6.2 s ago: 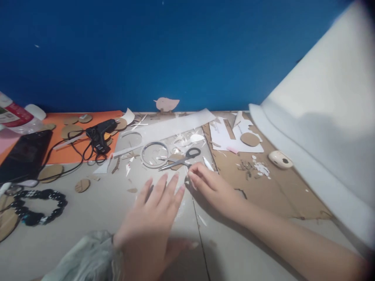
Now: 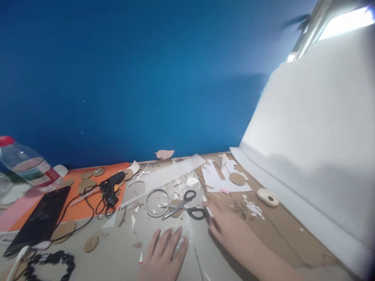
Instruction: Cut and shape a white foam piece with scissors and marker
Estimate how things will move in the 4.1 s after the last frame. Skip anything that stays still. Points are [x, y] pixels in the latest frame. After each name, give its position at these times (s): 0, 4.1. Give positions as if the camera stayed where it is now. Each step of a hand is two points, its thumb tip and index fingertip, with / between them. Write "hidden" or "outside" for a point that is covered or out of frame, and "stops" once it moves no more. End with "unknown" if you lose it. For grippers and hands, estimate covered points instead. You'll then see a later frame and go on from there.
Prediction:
round translucent white foam piece: [185, 231] [180, 240]
white marker with pink end: [208, 208] [215, 248]
left hand: [181, 254]/[187, 241] [188, 264]/[186, 244]
right hand: [217, 220]/[205, 211] [197, 240]/[194, 239]

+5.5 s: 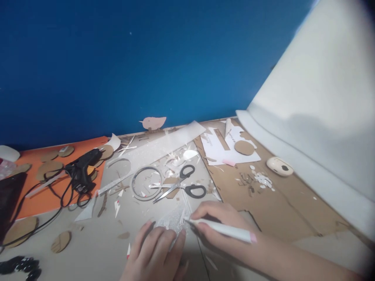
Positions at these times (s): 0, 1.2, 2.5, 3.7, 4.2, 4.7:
round translucent white foam piece: [175, 219] [174, 218] [174, 220] [175, 231] [173, 221] [175, 224]
white marker with pink end: [223, 229] [223, 225] [222, 233] [239, 216] [226, 221] [223, 222]
left hand: [185, 253]/[185, 233] [185, 254]/[186, 232] [186, 255]/[187, 232] [170, 242]/[164, 221] [166, 245]/[170, 226] [166, 243]/[170, 231]
right hand: [196, 224]/[192, 226] [198, 221]/[195, 225] [196, 224]/[195, 229] [213, 198]/[212, 207] [199, 214]/[203, 225] [198, 214]/[201, 224]

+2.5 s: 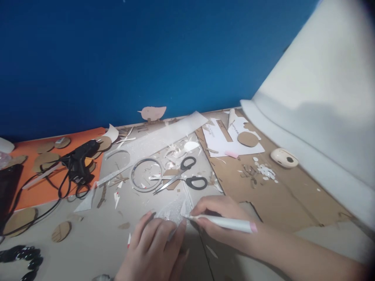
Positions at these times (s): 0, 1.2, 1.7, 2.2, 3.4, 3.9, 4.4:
round translucent white foam piece: [174, 211] [175, 222] [173, 212] [175, 215] [178, 221] [183, 224] [179, 217]
white marker with pink end: [223, 223] [243, 208] [229, 213] [225, 213] [238, 225] [235, 210] [235, 222]
left hand: [186, 245]/[187, 223] [170, 232]/[164, 212] [166, 235]/[170, 217] [167, 233]/[170, 222] [174, 238]/[160, 197] [173, 237]/[167, 200] [168, 229]/[161, 198]
right hand: [197, 215]/[196, 219] [215, 189]/[214, 198] [201, 205]/[204, 216] [199, 205]/[202, 214] [207, 214]/[204, 219] [206, 205]/[208, 219] [201, 222]/[209, 231]

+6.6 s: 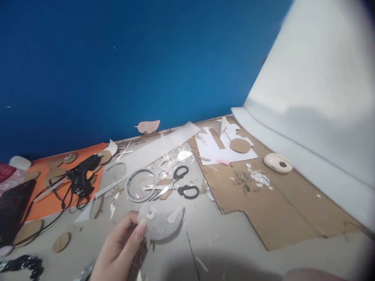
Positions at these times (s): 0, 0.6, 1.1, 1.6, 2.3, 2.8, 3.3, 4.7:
round translucent white foam piece: [161, 219] [136, 201] [136, 204] [184, 219] [180, 202] [179, 206] [177, 209] [177, 212]
white marker with pink end: hidden [191, 234] [193, 236] [196, 248] stops
left hand: [143, 222]/[146, 232] [117, 212]/[125, 222] [119, 214]/[126, 226] [114, 222]/[128, 231] [111, 250]/[117, 260] [112, 253]/[118, 263] [108, 254]/[118, 253] [117, 246]/[125, 248]

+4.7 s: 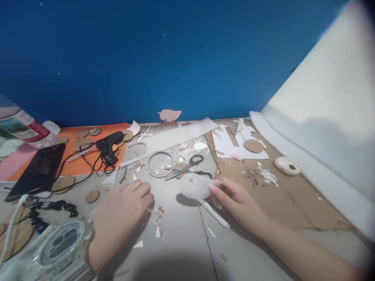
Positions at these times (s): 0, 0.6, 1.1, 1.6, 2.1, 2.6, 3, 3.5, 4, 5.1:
round translucent white foam piece: [196, 187] [195, 187] [194, 187] [196, 189] [196, 189] [197, 189] [196, 188] [195, 189] [195, 189] [193, 213]
small white paper triangle with red mark: hidden hidden [173, 195] [167, 193] hidden hidden hidden hidden hidden [172, 204]
left hand: [142, 204]/[147, 209] [152, 201]/[155, 206] [173, 196]/[174, 190] [164, 187]/[168, 191] [161, 182]/[151, 197] [164, 184]/[151, 199] [167, 186]/[156, 193] [167, 187]/[162, 192] [159, 179]/[161, 176] [170, 196]/[178, 192]
right hand: [209, 184]/[217, 197] [209, 185]/[217, 199] [208, 184]/[214, 195] [210, 184]/[215, 197] [209, 184]/[214, 196] [209, 183]/[215, 197] [209, 183]/[214, 196] [209, 183]/[215, 196] [210, 184]/[214, 196] [202, 198]/[208, 212]

